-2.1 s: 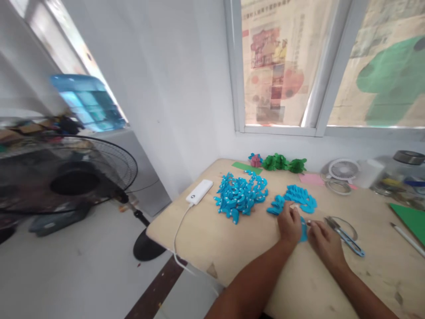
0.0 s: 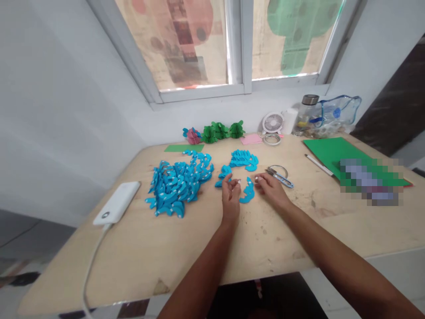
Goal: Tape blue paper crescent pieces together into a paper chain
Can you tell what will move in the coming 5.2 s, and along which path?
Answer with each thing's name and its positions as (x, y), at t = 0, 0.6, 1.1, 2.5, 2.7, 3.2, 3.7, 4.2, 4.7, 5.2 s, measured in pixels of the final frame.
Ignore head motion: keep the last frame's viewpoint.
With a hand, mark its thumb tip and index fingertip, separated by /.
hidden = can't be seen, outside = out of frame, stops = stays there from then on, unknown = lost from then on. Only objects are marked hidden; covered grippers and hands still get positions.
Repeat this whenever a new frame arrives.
left hand: (239, 184)/(232, 175) (238, 183)/(233, 177) (236, 184)/(232, 178) (244, 182)/(245, 199) (245, 183)/(243, 200) (243, 182)/(243, 197) (244, 181)/(244, 197) (243, 180)/(241, 197) stops
right hand: (258, 179)/(254, 179) (254, 180)/(251, 179) (253, 180)/(250, 180) (261, 173)/(252, 181) (258, 176)/(251, 183) (254, 183)/(256, 188) (250, 189)/(256, 194) (249, 192)/(252, 196) (249, 191)/(254, 196) (247, 194)/(251, 198)

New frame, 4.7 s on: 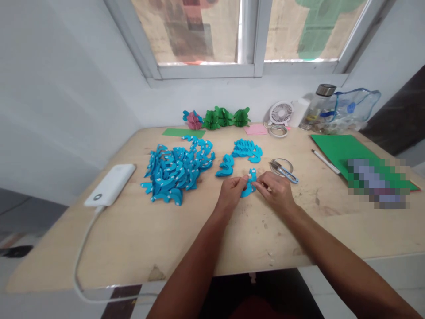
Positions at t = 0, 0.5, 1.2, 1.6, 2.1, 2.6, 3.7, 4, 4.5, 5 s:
right hand: (254, 184)/(258, 190) (251, 187)/(255, 191) (250, 190)/(254, 193) (250, 189)/(254, 193) (251, 187)/(256, 191) (251, 188)/(252, 190) (252, 188)/(249, 189) (252, 188)/(250, 189) stops

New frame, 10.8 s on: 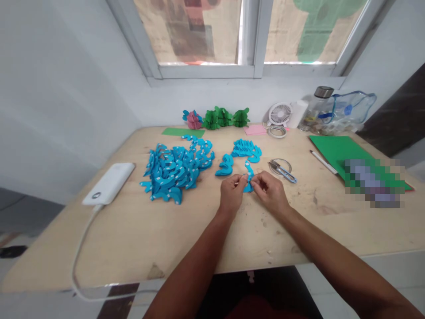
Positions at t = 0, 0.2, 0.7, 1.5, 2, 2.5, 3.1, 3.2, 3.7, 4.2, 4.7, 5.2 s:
left hand: (247, 175)/(249, 187) (247, 176)/(249, 187) (248, 176)/(249, 187) (247, 175)/(249, 186) (249, 176)/(249, 187) (248, 176)/(248, 188) (249, 175)/(251, 187) (248, 175)/(252, 184) (255, 179)/(256, 189) (246, 172)/(251, 175) (245, 171)/(251, 178) (250, 174)/(254, 184)
right hand: (254, 183)/(253, 186) (255, 182)/(254, 182) (254, 183)/(253, 185) (252, 180)/(253, 182) (253, 182)/(253, 183) (251, 183)/(254, 181) (253, 181)/(254, 183) (255, 179)/(256, 182) (261, 172)/(260, 180) (255, 179)/(256, 181) stops

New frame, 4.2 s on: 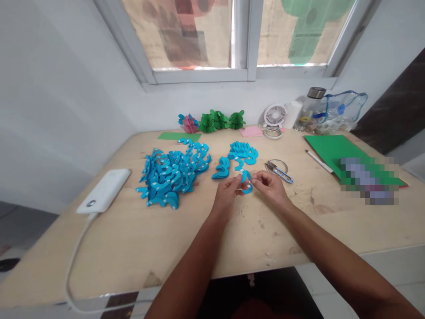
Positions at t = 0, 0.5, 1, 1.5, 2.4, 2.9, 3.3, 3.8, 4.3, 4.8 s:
left hand: (242, 174)/(247, 177) (241, 173)/(248, 180) (246, 176)/(251, 186) (248, 178)/(249, 186) (248, 179)/(249, 187) (247, 181)/(249, 185) (248, 182)/(250, 184) (246, 181)/(250, 184) (248, 182)/(251, 183) (250, 182)/(251, 185)

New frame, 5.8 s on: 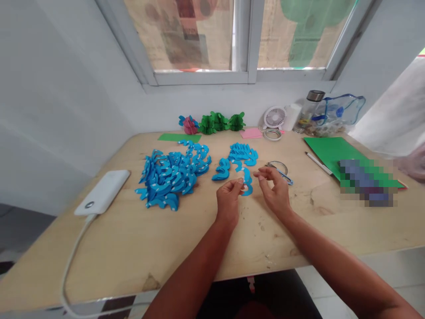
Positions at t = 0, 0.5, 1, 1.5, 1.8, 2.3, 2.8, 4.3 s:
blue paper crescent chain: (247, 180) (251, 177) (253, 178) (244, 173) (234, 171) (230, 166) (211, 186) (211, 186)
left hand: (243, 180)/(245, 183) (250, 182)/(253, 186) (241, 178)/(247, 183) (237, 178)/(242, 185) (237, 186)/(243, 195) (242, 196)/(249, 206) (239, 195)/(246, 205) (237, 175)/(237, 173)
right hand: (259, 179)/(257, 172) (252, 182)/(257, 189) (258, 174)/(258, 179) (246, 180)/(248, 188) (233, 176)/(236, 182) (232, 171)/(233, 179) (226, 177)/(228, 184) (251, 181)/(245, 174)

